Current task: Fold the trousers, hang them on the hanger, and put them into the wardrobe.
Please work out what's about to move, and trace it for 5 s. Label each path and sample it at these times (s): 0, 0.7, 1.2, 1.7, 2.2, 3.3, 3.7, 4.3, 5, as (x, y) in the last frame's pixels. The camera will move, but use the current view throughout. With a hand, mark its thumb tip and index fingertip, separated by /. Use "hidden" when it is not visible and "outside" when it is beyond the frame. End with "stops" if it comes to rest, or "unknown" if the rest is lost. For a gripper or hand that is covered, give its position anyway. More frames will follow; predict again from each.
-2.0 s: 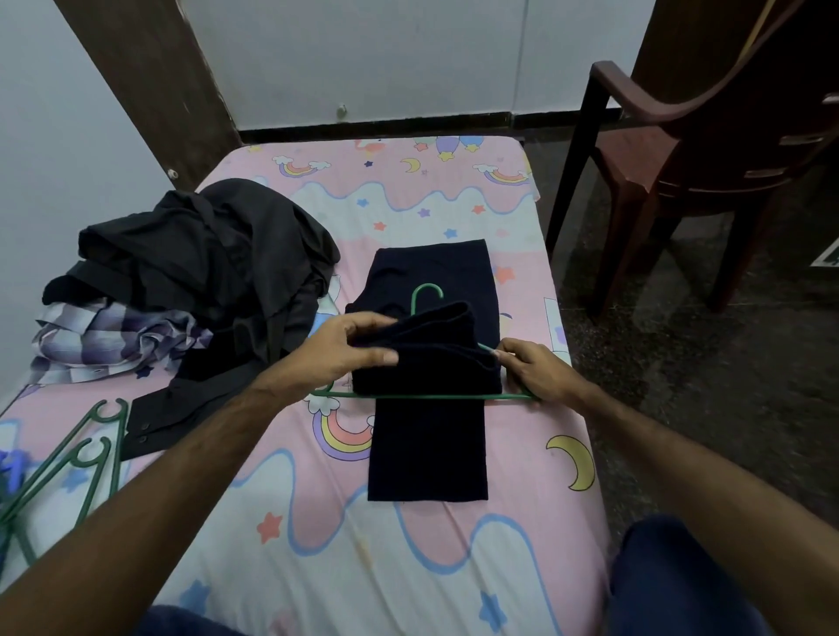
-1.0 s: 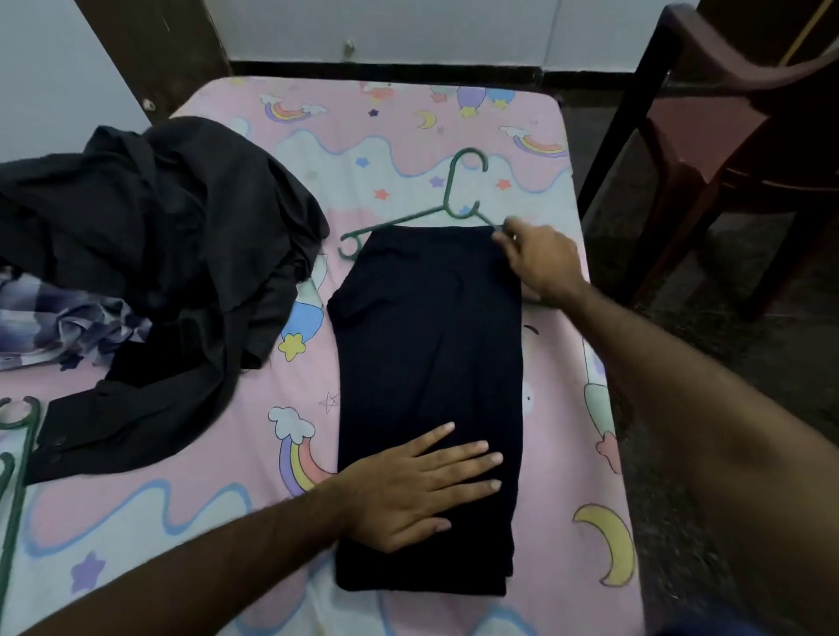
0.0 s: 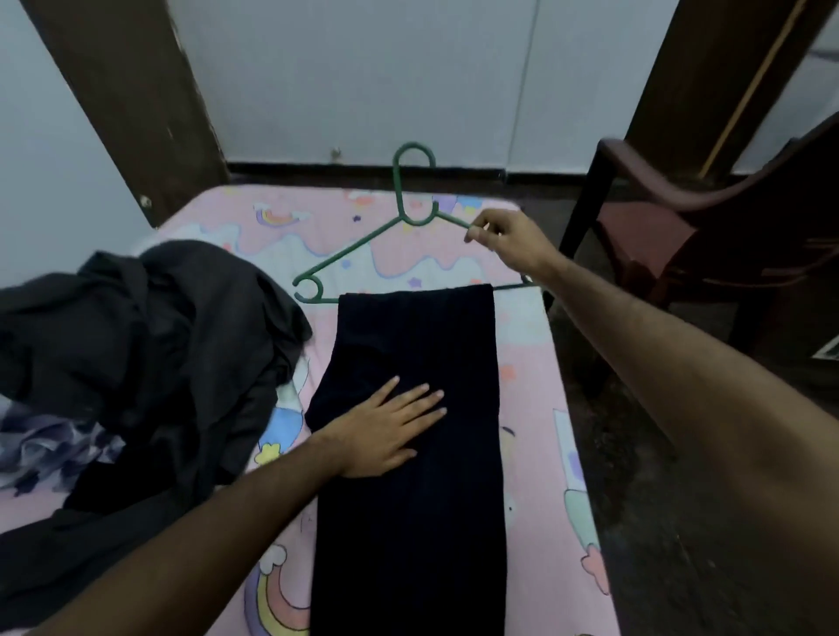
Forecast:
dark navy trousers: (412, 452) outside outside hidden hidden hidden hidden hidden hidden

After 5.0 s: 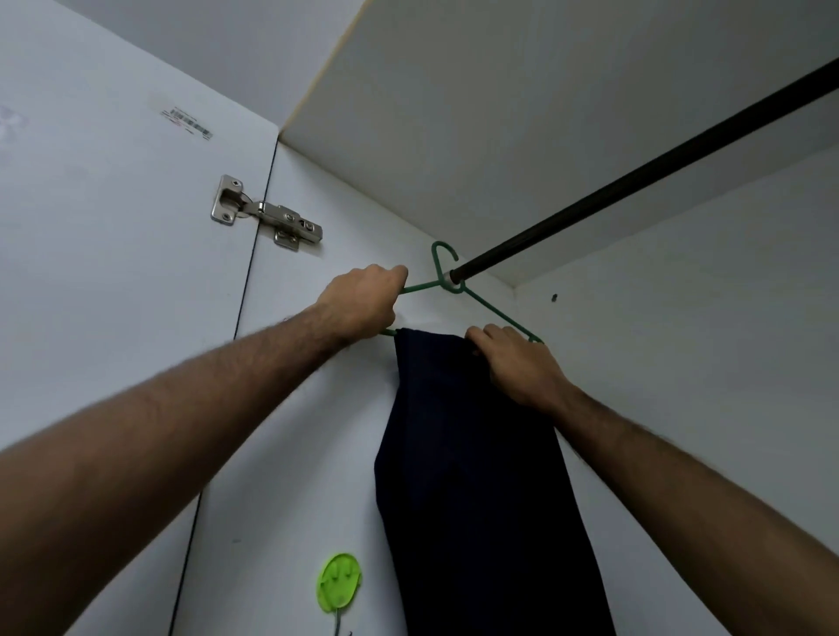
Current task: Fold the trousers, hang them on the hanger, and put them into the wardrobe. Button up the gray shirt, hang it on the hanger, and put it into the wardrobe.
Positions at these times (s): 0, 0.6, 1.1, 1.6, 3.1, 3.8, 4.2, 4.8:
dark navy trousers: (482, 498) (494, 524) (489, 547) (453, 539) hidden hidden hidden hidden
green plastic hanger: (452, 292) (473, 327) (476, 326) (440, 300) hidden hidden hidden hidden
left hand: (379, 295)/(391, 285) (406, 330)/(415, 318) (408, 342)/(400, 315) (25, 308)/(42, 194) unknown
right hand: (481, 352)/(473, 343) (480, 388)/(479, 383) (485, 391)/(470, 346) (85, 345)/(164, 237) unknown

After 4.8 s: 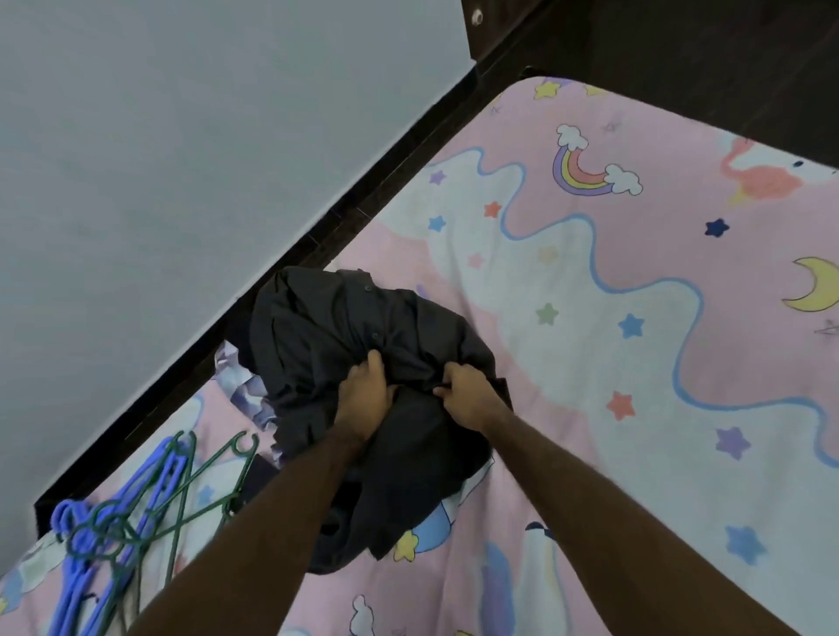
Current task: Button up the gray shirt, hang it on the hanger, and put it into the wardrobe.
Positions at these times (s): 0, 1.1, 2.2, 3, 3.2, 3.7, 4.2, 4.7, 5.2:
dark gray button-up shirt: (391, 400) outside outside outside outside hidden hidden outside outside

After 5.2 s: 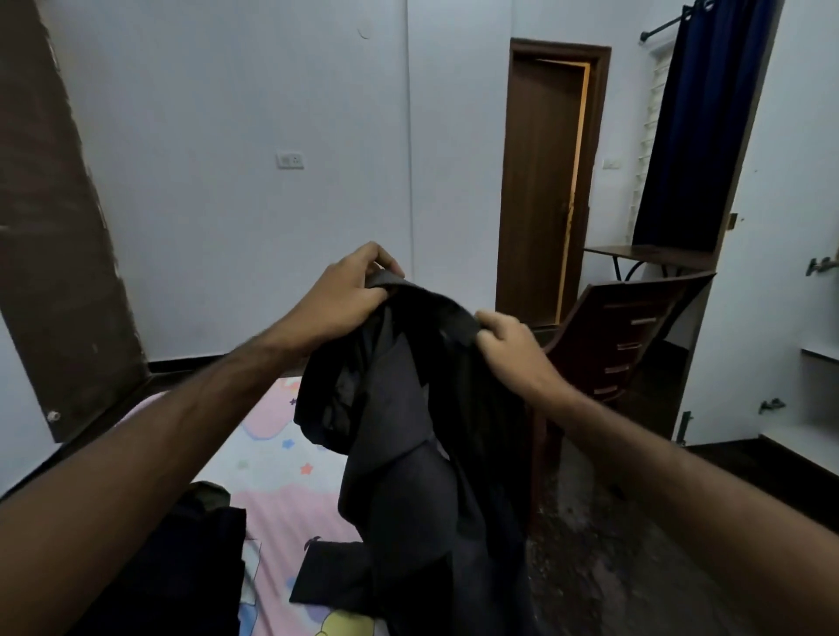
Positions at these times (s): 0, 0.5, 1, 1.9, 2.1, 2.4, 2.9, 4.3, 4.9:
dark gray button-up shirt: (426, 459) (451, 308) (368, 200) (356, 265) (336, 282) (335, 276) (296, 260) (338, 249) (322, 215)
left hand: (388, 291)/(397, 275) (382, 132)/(357, 125) outside outside outside (212, 38)/(231, 62) (210, 15)/(217, 27) (274, 96)/outside outside
right hand: (481, 333)/(473, 343) (521, 74)/(532, 92) outside (439, 12)/(406, 40) (428, 113)/(438, 122) (398, 91)/(400, 108) (367, 132)/(376, 109) outside outside

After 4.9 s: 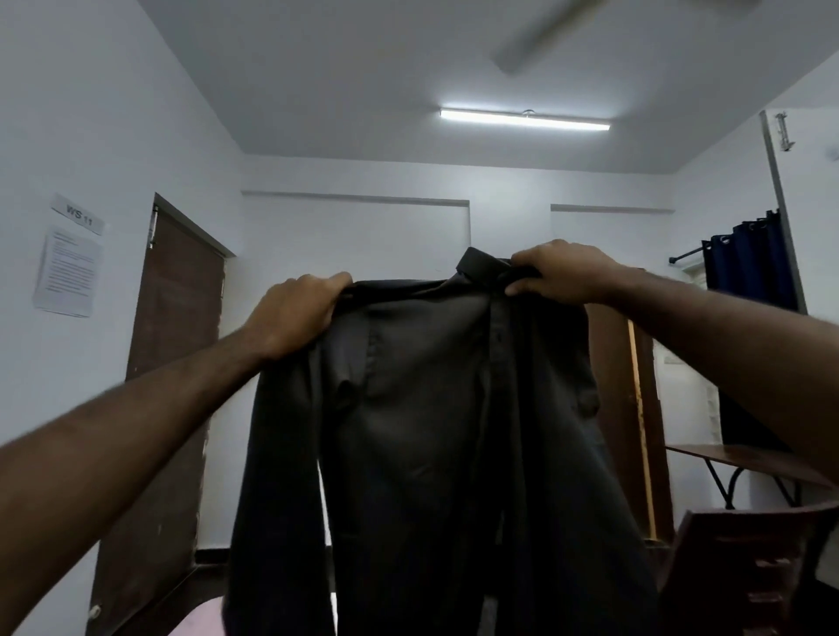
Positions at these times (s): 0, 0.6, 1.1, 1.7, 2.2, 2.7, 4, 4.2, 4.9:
dark gray button-up shirt: (439, 459) (405, 455) (412, 530) outside outside outside outside outside outside
left hand: (334, 292)/(340, 289) (253, 236)/(261, 244) (298, 349)/(286, 362) (303, 556)/(309, 550) outside outside outside outside outside
right hand: (505, 291)/(516, 285) (473, 260)/(510, 255) (471, 358)/(497, 344) (425, 537)/(415, 527) outside outside outside outside outside

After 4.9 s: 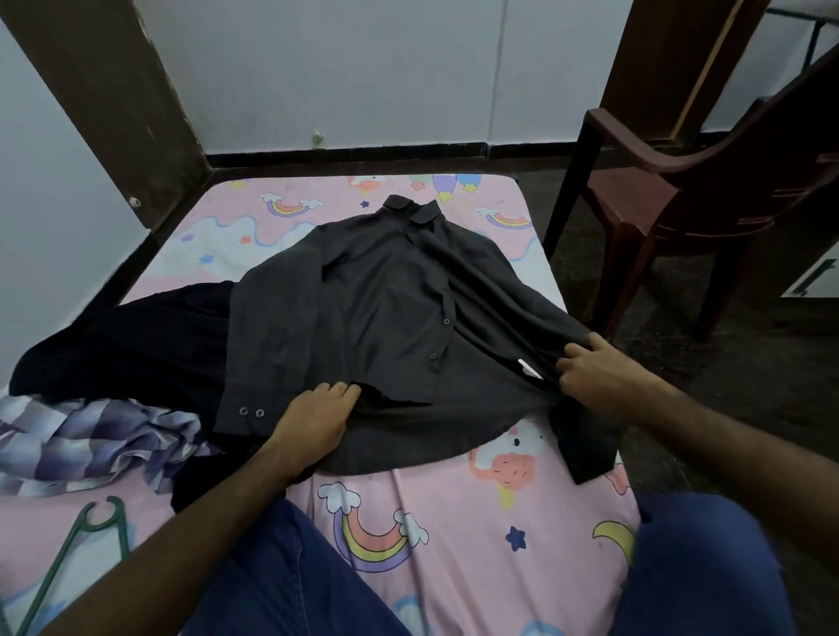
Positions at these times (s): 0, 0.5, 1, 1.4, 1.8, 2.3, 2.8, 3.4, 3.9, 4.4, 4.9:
dark gray button-up shirt: (406, 334) (403, 336) (416, 370) (426, 368) (414, 380) (412, 393) (415, 380) (426, 385) (416, 389) stops
left hand: (333, 422)/(349, 405) (268, 440)/(292, 417) (353, 495)/(350, 450) (340, 460)/(348, 452) (284, 486)/(293, 469) (349, 506)/(339, 486) (464, 446)/(456, 424) (462, 405)/(457, 408) (422, 379)/(410, 354) (429, 377)/(416, 348) (430, 377)/(416, 347)
right hand: (582, 391)/(579, 398) (502, 465)/(491, 437) (515, 464)/(518, 461) (461, 453)/(451, 442) (463, 499)/(457, 500) (519, 426)/(507, 418) (578, 401)/(574, 391) (622, 317)/(605, 292) (533, 372)/(528, 369) (480, 399)/(478, 401) (521, 393)/(504, 366)

